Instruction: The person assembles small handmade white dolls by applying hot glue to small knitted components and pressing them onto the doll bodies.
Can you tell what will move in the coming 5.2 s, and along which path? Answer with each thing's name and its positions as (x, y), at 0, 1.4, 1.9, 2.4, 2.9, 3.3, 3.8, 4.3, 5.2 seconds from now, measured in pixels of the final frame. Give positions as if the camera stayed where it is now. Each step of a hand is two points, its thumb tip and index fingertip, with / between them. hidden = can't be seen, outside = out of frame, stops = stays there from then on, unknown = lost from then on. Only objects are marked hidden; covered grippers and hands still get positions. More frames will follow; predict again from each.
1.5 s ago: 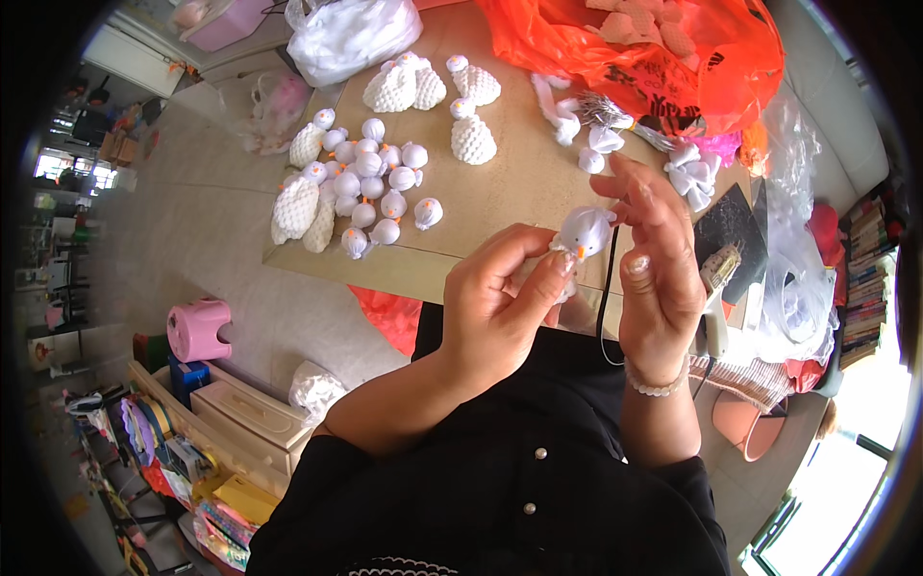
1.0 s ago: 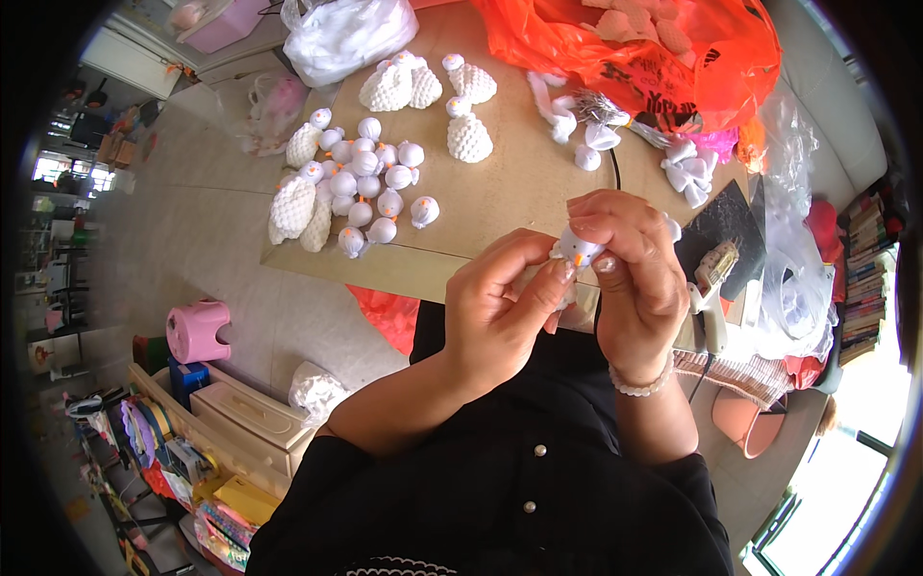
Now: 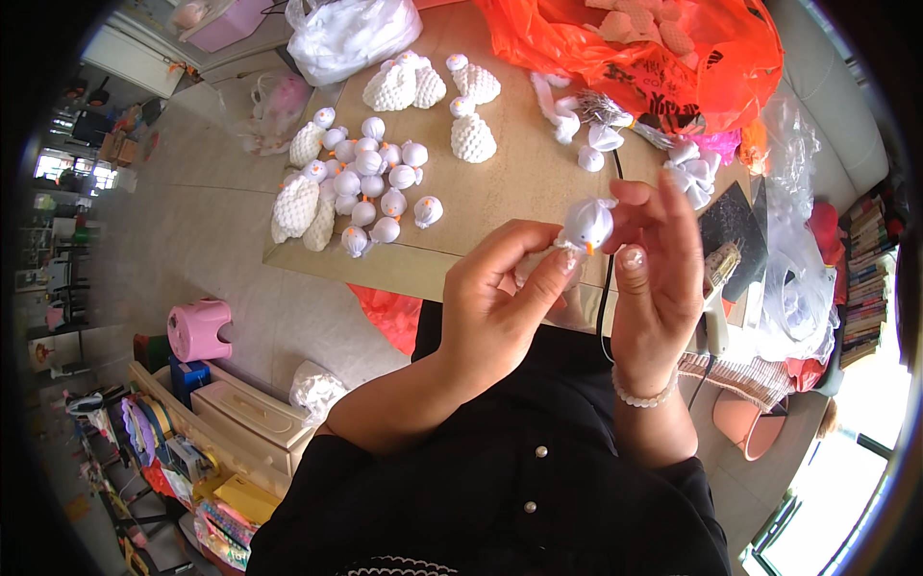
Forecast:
white knitted doll with orange beak: (574, 242) (573, 246) (570, 252) (567, 255) (559, 259) (561, 275) (567, 262) (576, 258) (569, 261)
left hand: (568, 258)/(571, 241) (580, 263)/(563, 221) (574, 268)/(560, 233) (576, 270)/(559, 238) (573, 282)/(546, 237) (568, 273)/(556, 242) (553, 278)/(558, 234) (579, 280)/(569, 250) (565, 279)/(548, 206)
right hand: (618, 240)/(646, 180) (598, 244)/(615, 212) (596, 246)/(612, 220) (598, 251)/(612, 227) (592, 276)/(601, 224) (591, 269)/(599, 237) (598, 263)/(613, 234) (597, 262)/(614, 242) (607, 283)/(623, 245)

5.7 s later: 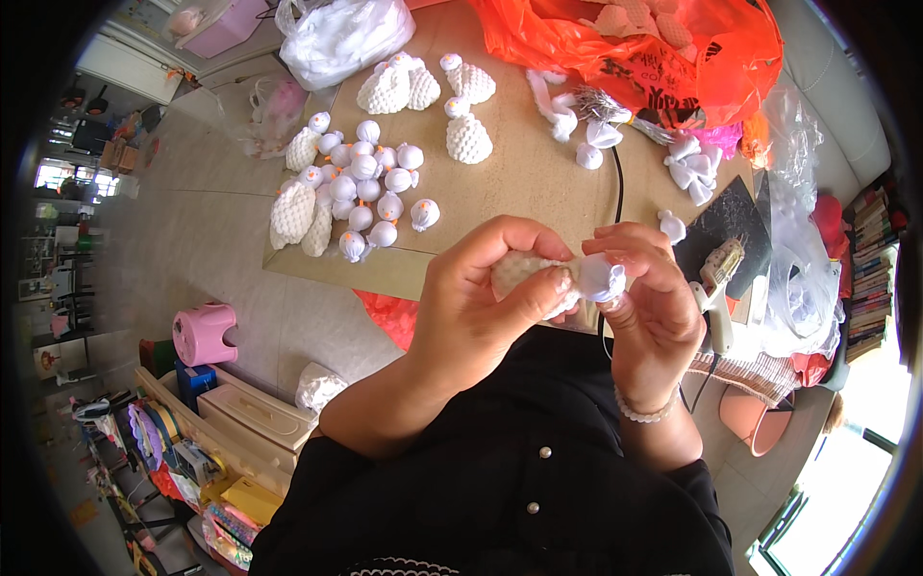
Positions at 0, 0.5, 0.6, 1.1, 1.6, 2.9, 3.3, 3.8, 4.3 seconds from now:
white knitted doll with orange beak: (562, 276) (562, 276) (562, 276) (562, 272) (558, 276) (560, 271) (566, 274) (575, 274) (588, 278)
left hand: (564, 275)/(561, 258) (565, 275)/(563, 257) (568, 273)/(563, 259) (563, 273)/(563, 255) (578, 296)/(564, 249) (582, 300)/(572, 244) (570, 276)/(564, 256) (570, 289)/(569, 253) (564, 279)/(568, 265)
right hand: (590, 289)/(602, 260) (591, 287)/(605, 254) (589, 286)/(603, 256) (612, 285)/(622, 239) (593, 292)/(608, 250) (593, 279)/(603, 244) (588, 285)/(599, 254) (592, 288)/(610, 251) (581, 294)/(605, 257)

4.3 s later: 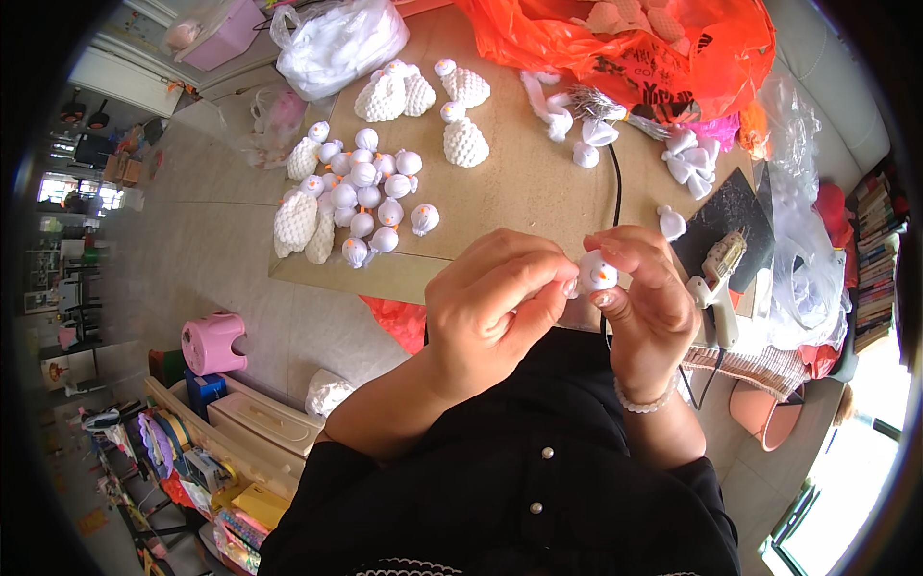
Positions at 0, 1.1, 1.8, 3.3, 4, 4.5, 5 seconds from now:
white knitted doll with orange beak: (586, 276) (573, 285) (560, 277) (540, 282) (551, 273) (549, 266) (519, 152)
left hand: (561, 278)/(564, 264) (560, 287)/(561, 278) (568, 284)/(569, 258) (548, 279)/(559, 282) (541, 263)/(551, 250) (535, 268)/(538, 241) (457, 260)/(443, 231)
right hand: (579, 292)/(601, 254) (586, 292)/(598, 262) (601, 251)/(584, 223) (554, 249)/(540, 234) (580, 245)/(564, 227) (576, 224)/(556, 213) (506, 96)/(499, 94)

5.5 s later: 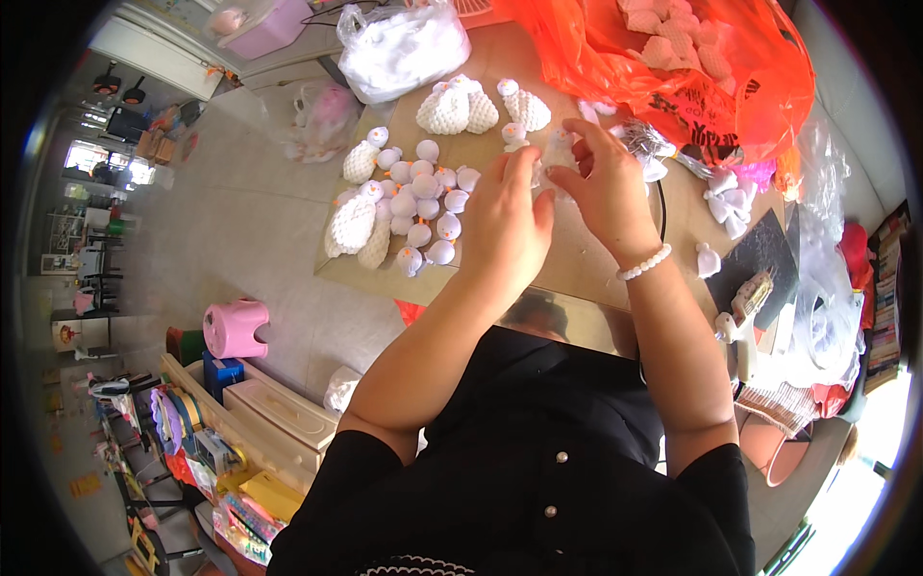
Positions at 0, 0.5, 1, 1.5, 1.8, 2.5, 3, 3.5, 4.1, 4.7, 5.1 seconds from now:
white knitted doll with orange beak: (555, 158) (559, 147) (534, 155) stops
white knitted doll with round head: (516, 144) (511, 140) (496, 144) (502, 161) stops
white doll head with orange beak: hidden hidden hidden (503, 246) (596, 260) stops
small white knitted piece: hidden hidden hidden hidden hidden hidden (656, 41) (716, 192) (659, 366) (650, 354) (642, 370)
left hand: (542, 193)/(536, 160) (529, 182)/(533, 165) (526, 193)/(521, 176) (497, 261)/(500, 232) (586, 268)/(600, 246) (647, 42)/(642, 38) (659, 48)/(654, 41) (709, 204)/(704, 168) (645, 360)/(650, 350) (636, 351)/(643, 344) (639, 364)/(645, 344)
right hand: (553, 174)/(567, 130) (574, 158)/(574, 146) (550, 168)/(552, 148) (539, 257)/(537, 251) (625, 259)/(625, 255) (674, 50)/(674, 42) (669, 44)/(675, 43) (715, 208)/(727, 183) (657, 390)/(675, 347) (649, 359)/(657, 352) (643, 372)/(650, 375)

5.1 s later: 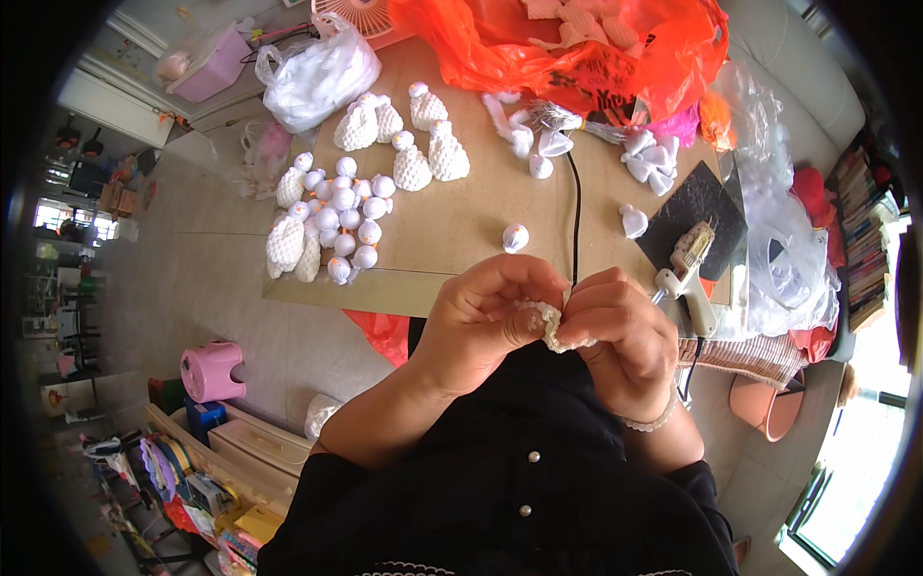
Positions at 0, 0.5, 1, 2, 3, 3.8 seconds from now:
small white knitted piece: (555, 328) (570, 301) (578, 318) (601, 298) (582, 317) (585, 314)
left hand: (547, 322)/(555, 302) (558, 305)/(551, 286) (568, 323)/(564, 306) (564, 296)/(563, 286) (573, 322)/(570, 300) (567, 310)/(564, 294)
right hand: (560, 332)/(561, 331) (577, 312)/(589, 294) (576, 311)/(590, 292) (586, 302)/(602, 288) (572, 322)/(584, 302) (579, 321)/(594, 307)

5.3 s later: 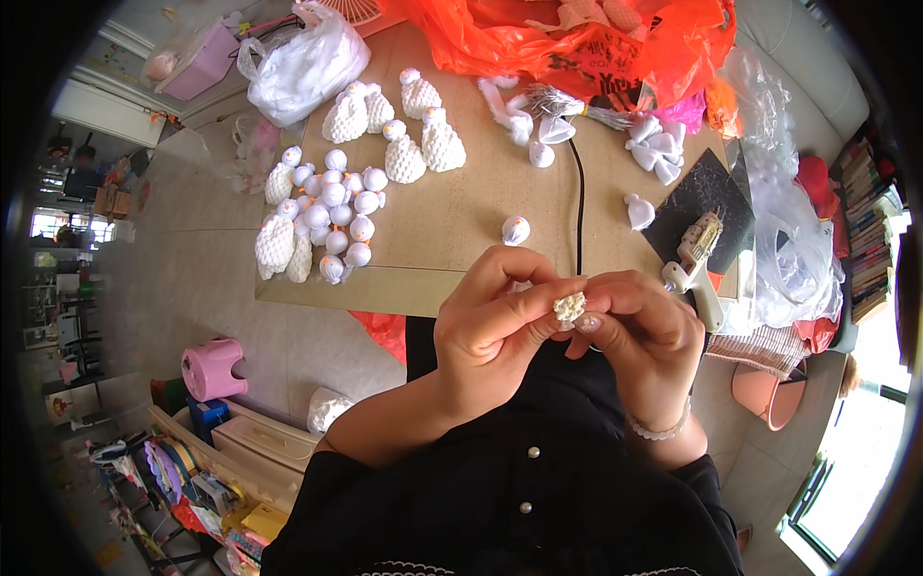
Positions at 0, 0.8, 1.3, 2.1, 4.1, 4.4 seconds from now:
small white knitted piece: (570, 307) (570, 334) (576, 333) (549, 295) (541, 268) (541, 265)
hot glue gun: (695, 256) (695, 256) (695, 256) (695, 256) (652, 346) (641, 351)
left hand: (571, 308)/(585, 280) (573, 322)/(578, 308) (577, 324)/(591, 311) (549, 297)/(549, 284) (530, 271)/(536, 245) (529, 272)/(531, 245)
right hand: (578, 317)/(574, 305) (564, 342)/(568, 310) (578, 316)/(593, 299) (670, 294)/(694, 246) (626, 394)/(635, 341) (617, 403)/(632, 349)

